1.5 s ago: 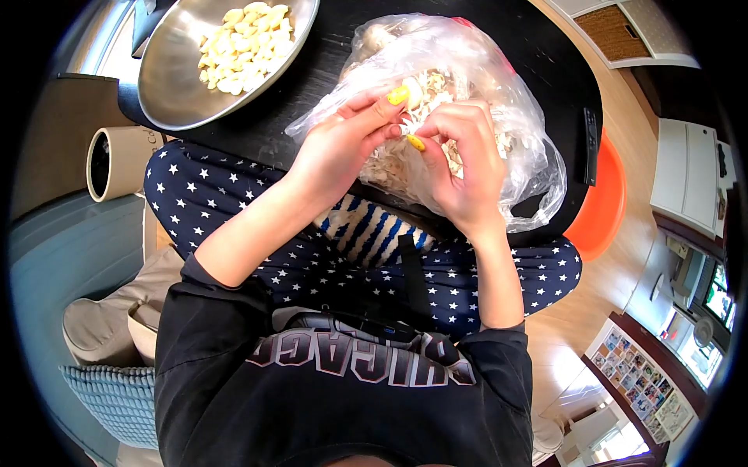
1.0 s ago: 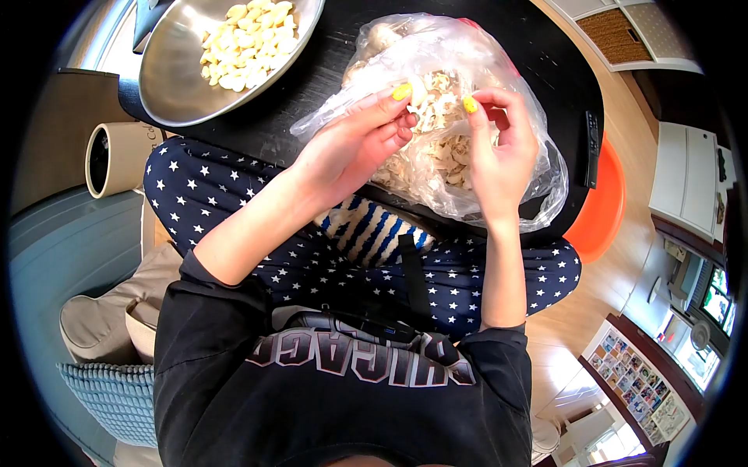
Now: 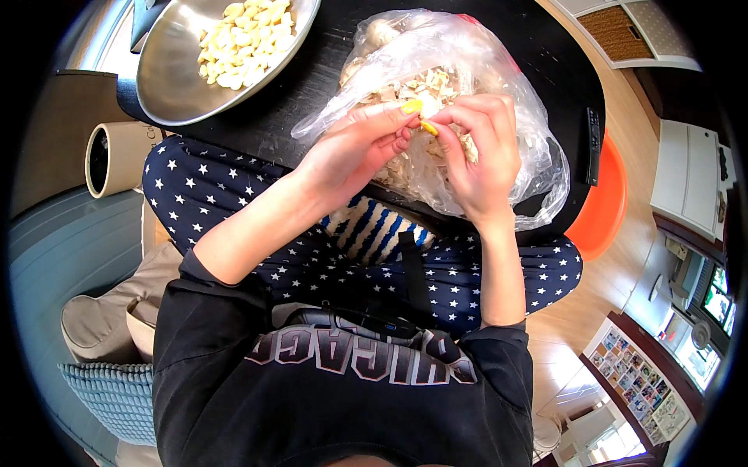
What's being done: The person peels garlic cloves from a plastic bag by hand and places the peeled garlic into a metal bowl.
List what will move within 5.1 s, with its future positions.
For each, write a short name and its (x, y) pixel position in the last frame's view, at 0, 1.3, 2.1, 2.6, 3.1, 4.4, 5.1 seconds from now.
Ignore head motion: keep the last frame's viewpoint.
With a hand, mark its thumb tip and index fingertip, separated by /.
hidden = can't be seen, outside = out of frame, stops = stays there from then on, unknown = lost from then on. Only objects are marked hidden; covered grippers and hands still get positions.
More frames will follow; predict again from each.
left hand: (402, 108)/(424, 112) (405, 113)/(422, 119) (417, 118)/(438, 120) (415, 114)/(433, 122) (410, 113)/(433, 119) (415, 121)/(430, 100) (420, 117)/(430, 99)
right hand: (430, 127)/(440, 117) (434, 125)/(445, 117) (444, 120)/(454, 116) (436, 131)/(445, 119) (420, 137)/(437, 117) (449, 123)/(453, 107) (450, 121)/(458, 106)

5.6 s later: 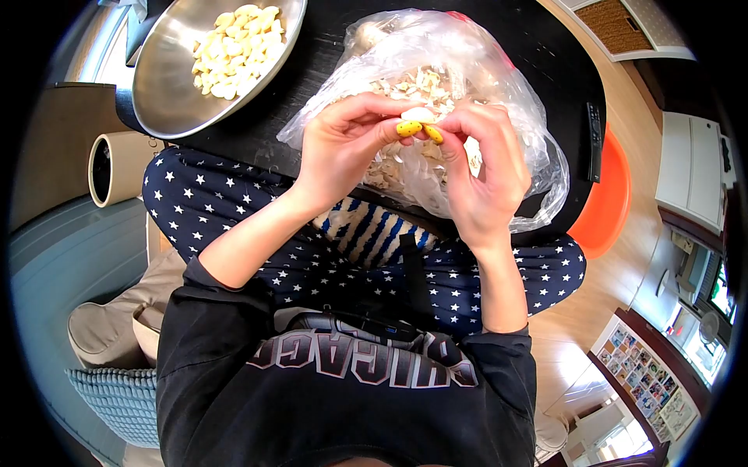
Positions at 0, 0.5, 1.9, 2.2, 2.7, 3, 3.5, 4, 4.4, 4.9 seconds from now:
garlic clove: (418, 116) (421, 111) (423, 126) (424, 122) (424, 125) (424, 120) (416, 114) (415, 116) (421, 135) (425, 124)
left hand: (403, 126)/(415, 103) (401, 118)/(420, 102) (403, 133)/(416, 113) (409, 127)/(422, 107) (409, 128)/(423, 110) (410, 125)/(423, 105) (399, 116)/(424, 99) (398, 107)/(426, 112) (398, 134)/(425, 140) (404, 122)/(435, 122)
right hand: (434, 129)/(448, 119) (466, 111)/(475, 97) (440, 131)/(444, 116) (443, 137)/(443, 119) (446, 137)/(443, 118) (445, 141)/(446, 120) (473, 111)/(477, 103) (428, 140)/(437, 115) (419, 151)/(433, 135) (428, 139)/(442, 127)

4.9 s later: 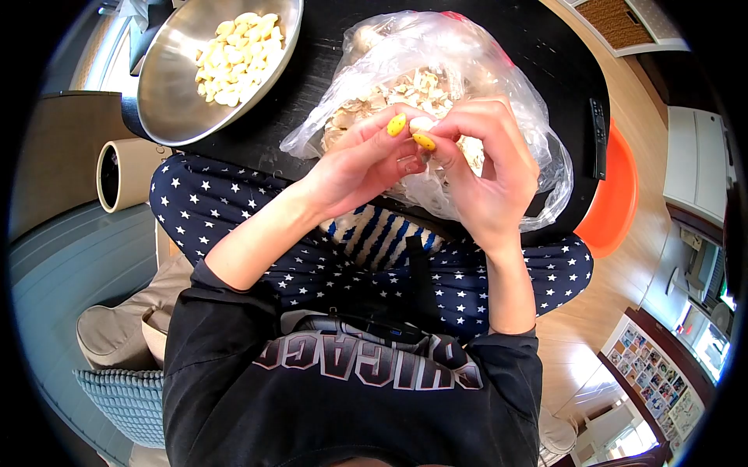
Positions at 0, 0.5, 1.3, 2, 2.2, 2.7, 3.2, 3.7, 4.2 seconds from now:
garlic clove: (421, 125) (408, 111) hidden hidden hidden hidden hidden hidden hidden
garlic clove: hidden hidden hidden (464, 150) (444, 157) (437, 152) (436, 158) (423, 137) (428, 133)
left hand: (399, 124)/(432, 123) (376, 98)/(422, 107) (213, 41)/(206, 17) (419, 163)/(433, 141) (431, 163)/(437, 145) (429, 153)/(440, 155) (426, 159)/(430, 161) (411, 132)/(427, 127) (410, 134)/(433, 124)
right hand: (424, 140)/(436, 127) (479, 112)/(488, 101) (479, 181)/(474, 173) (469, 163)/(473, 145) (451, 168)/(454, 143) (451, 165)/(452, 148) (446, 172)/(448, 157) (447, 178)/(456, 170) (444, 141)/(444, 123)

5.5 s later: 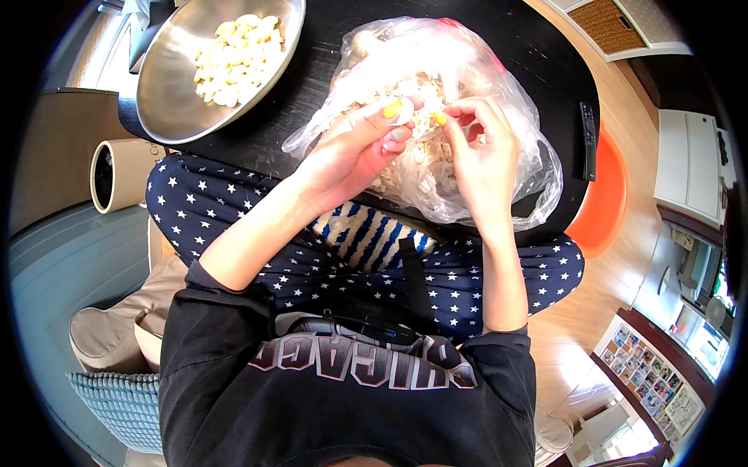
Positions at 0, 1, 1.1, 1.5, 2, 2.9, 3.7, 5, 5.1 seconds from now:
garlic clove: (404, 111) (412, 130) (413, 130) (399, 116) (408, 115) (419, 136) (410, 112) (418, 122) (422, 121)
left hand: (394, 111)/(419, 104) (398, 138)/(397, 126) (399, 138)/(396, 127) (383, 118)/(399, 109) (387, 118)/(401, 101) (399, 145)/(405, 122) (392, 128)/(391, 88) (399, 126)/(405, 110) (404, 126)/(413, 107)
right hand: (450, 118)/(451, 115) (420, 138)/(434, 127) (420, 141)/(433, 128) (414, 164)/(410, 143) (445, 125)/(449, 110) (429, 148)/(438, 127) (435, 143)/(446, 124) (421, 136)/(426, 110) (424, 133)/(428, 107)

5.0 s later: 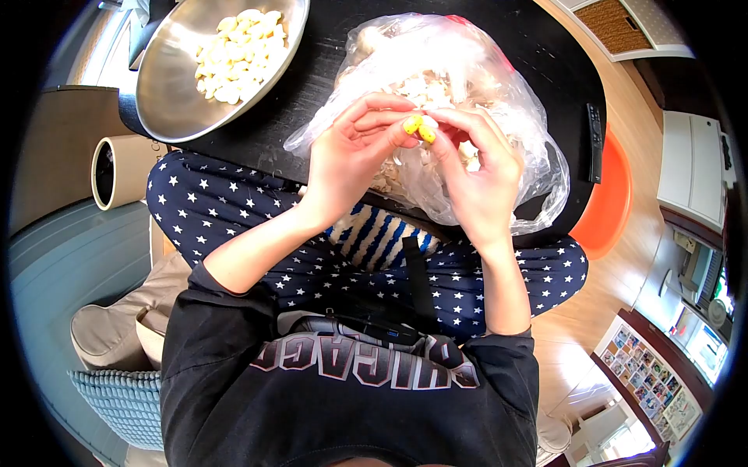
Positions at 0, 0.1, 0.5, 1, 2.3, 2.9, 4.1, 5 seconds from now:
garlic clove: (427, 123) (431, 121) (426, 120) (421, 120) (448, 120) (437, 114) stops
left hand: (407, 127)/(413, 110) (411, 127)/(421, 107) (411, 136)/(419, 115) (410, 137)/(412, 120) (405, 120)/(405, 113) (414, 129)/(419, 113) (419, 132)/(426, 119) (418, 128)/(431, 112)
right hand: (429, 137)/(434, 111) (432, 134)/(437, 108) (438, 136)/(439, 112) (432, 138)/(432, 112) (461, 125)/(454, 119) (439, 127)/(440, 120) (441, 123)/(434, 124) (442, 119)/(427, 122)

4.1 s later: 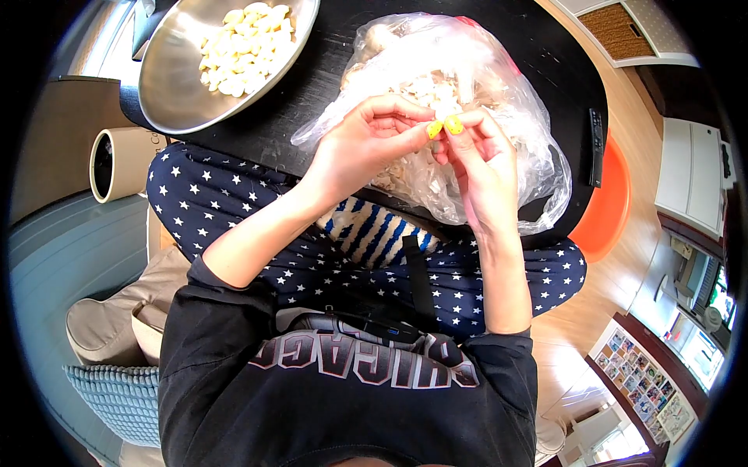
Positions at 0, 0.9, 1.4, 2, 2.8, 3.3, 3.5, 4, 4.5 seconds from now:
garlic clove: (445, 118) (445, 116) (441, 119) (445, 120) (457, 120) (460, 125) (451, 126) (443, 127) (439, 133)
left hand: (428, 131)/(434, 119) (427, 127)/(440, 112) (424, 125)/(435, 116) (425, 127)/(435, 123) (425, 123)/(431, 111) (430, 122)/(444, 119) (432, 132)/(442, 125) (426, 133)/(437, 131) (424, 134)/(433, 136)
right hand: (451, 123)/(443, 124) (451, 119)/(436, 122) (446, 124)/(435, 127) (455, 124)/(437, 125) (470, 125)/(448, 129) (476, 125)/(453, 134) (459, 125)/(441, 131) (446, 134)/(438, 134) (444, 142)/(439, 143)

